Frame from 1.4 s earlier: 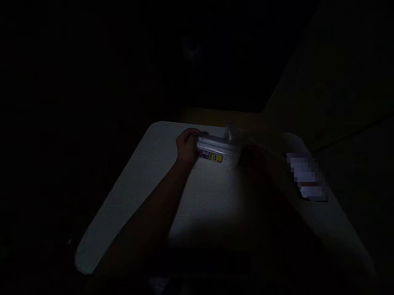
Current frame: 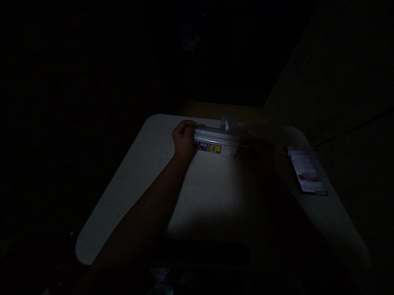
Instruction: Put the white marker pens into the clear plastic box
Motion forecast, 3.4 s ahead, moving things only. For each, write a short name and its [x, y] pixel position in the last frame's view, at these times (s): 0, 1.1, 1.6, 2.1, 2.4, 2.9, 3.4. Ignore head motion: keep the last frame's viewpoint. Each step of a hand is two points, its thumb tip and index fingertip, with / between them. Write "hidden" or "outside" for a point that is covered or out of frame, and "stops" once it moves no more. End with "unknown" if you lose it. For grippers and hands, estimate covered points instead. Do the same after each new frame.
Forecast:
white marker pen: [241, 146] hidden [259, 140] [263, 136] [268, 141] stops

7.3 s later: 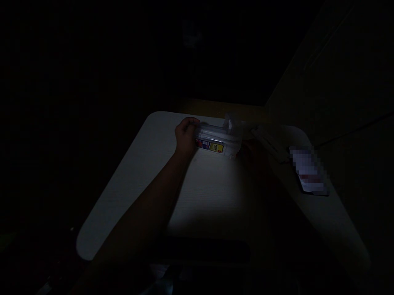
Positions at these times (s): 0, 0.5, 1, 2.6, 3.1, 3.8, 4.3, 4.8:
white marker pen: hidden [241, 144] [237, 143] [255, 142] hidden hidden hidden hidden
right hand: [242, 148]/[236, 145] [255, 145]/[251, 140] [242, 147]/[239, 143] [257, 147]/[252, 140] unknown

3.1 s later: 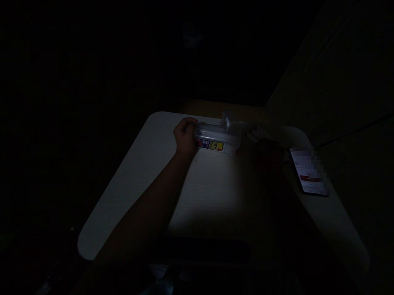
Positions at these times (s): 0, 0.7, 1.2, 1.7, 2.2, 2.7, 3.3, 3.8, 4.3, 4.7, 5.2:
white marker pen: hidden hidden hidden [241, 146] [241, 146] [237, 147] [247, 144] [249, 145] [254, 141] hidden hidden

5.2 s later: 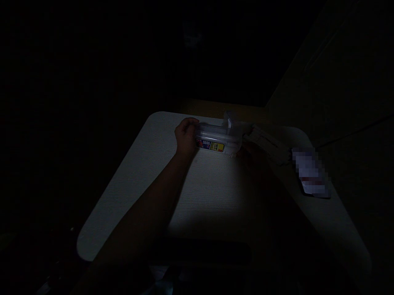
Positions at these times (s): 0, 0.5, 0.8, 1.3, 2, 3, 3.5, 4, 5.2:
white marker pen: hidden hidden [240, 151] [240, 150] [238, 151] [251, 145] [253, 144] hidden hidden
right hand: [239, 151]/[235, 144] [238, 152]/[234, 148] [249, 149]/[246, 150] [247, 150]/[244, 149] [242, 154]/[239, 148] [252, 151]/[248, 150] [250, 149]/[248, 148] [242, 151]/[239, 141] [237, 155]/[237, 149]

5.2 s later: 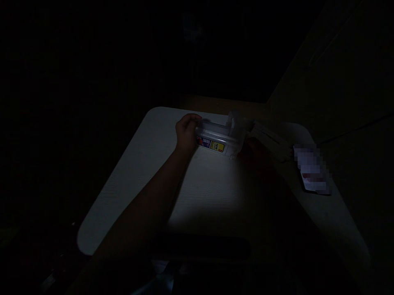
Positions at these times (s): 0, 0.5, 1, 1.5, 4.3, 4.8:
right hand: [238, 151]/[238, 145] [248, 147]/[245, 146] [248, 147]/[245, 151] [249, 148]/[242, 146] unknown

